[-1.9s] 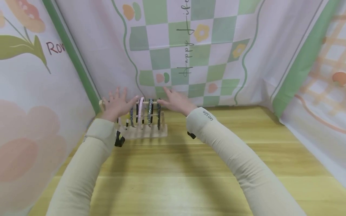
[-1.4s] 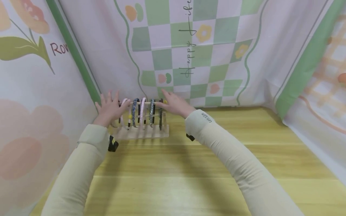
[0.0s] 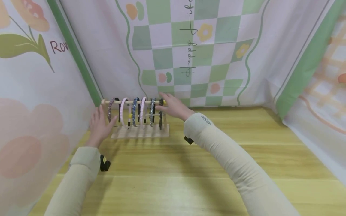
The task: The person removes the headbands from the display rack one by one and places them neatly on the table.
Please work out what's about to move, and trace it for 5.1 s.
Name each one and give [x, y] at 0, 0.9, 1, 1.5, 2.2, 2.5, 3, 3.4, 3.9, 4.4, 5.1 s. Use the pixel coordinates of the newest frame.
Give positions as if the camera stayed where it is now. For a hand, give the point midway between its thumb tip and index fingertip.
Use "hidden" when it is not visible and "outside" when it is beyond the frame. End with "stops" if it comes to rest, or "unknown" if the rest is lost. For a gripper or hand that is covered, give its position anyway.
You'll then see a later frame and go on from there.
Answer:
black toothed headband: [161, 114] [161, 114] [161, 114] [161, 114] [161, 113] [162, 113] [162, 112] [163, 109] [164, 103] [165, 99] [173, 94]
left hand: [115, 110] [116, 123] [117, 124] [120, 127] [123, 131] [125, 133] stops

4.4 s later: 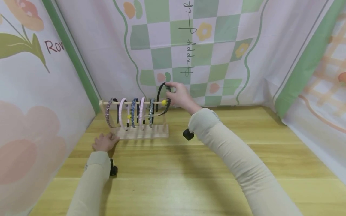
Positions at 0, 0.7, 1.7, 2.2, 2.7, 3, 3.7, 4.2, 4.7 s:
black toothed headband: [164, 99] [173, 94] [186, 102] [190, 109] [190, 115] [189, 116] [187, 121] [184, 123] [185, 124]
right hand: [173, 88] [184, 83] [200, 95] [203, 103] [203, 110] [203, 112] [201, 122] [198, 128] [194, 130]

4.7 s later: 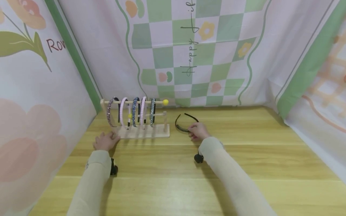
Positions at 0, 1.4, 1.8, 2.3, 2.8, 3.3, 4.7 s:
right hand: [196, 130] [194, 126] [194, 115] [189, 102] [183, 94] [175, 91] [161, 98]

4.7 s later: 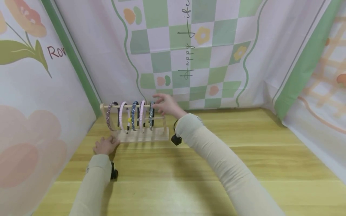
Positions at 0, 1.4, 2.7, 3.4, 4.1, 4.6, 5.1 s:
silver-green rhinestone headband: [151, 116] [152, 115] [158, 105] [170, 99] [186, 100] [197, 104] [206, 109]
right hand: [160, 101] [156, 107] [165, 94] [179, 89] [199, 90] [211, 95] [221, 101]

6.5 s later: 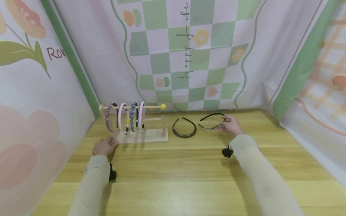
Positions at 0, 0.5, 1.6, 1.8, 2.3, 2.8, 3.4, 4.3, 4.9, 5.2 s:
right hand: [228, 120] [225, 130] [221, 133] [222, 131] [219, 119] [211, 106] [196, 94] [174, 89] [163, 93] [158, 97]

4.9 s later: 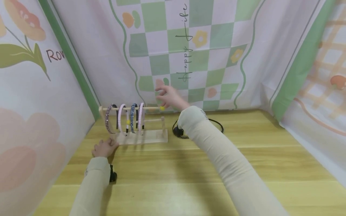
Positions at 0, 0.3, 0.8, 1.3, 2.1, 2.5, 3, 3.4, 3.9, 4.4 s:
pink headband with black tips: [141, 118] [141, 118] [141, 118] [141, 118] [144, 117] [146, 110] [151, 105] [159, 101] [167, 98] [178, 96]
right hand: [163, 94] [157, 98] [149, 104] [144, 108] [146, 107] [150, 101] [158, 94] [167, 90] [176, 87] [190, 87]

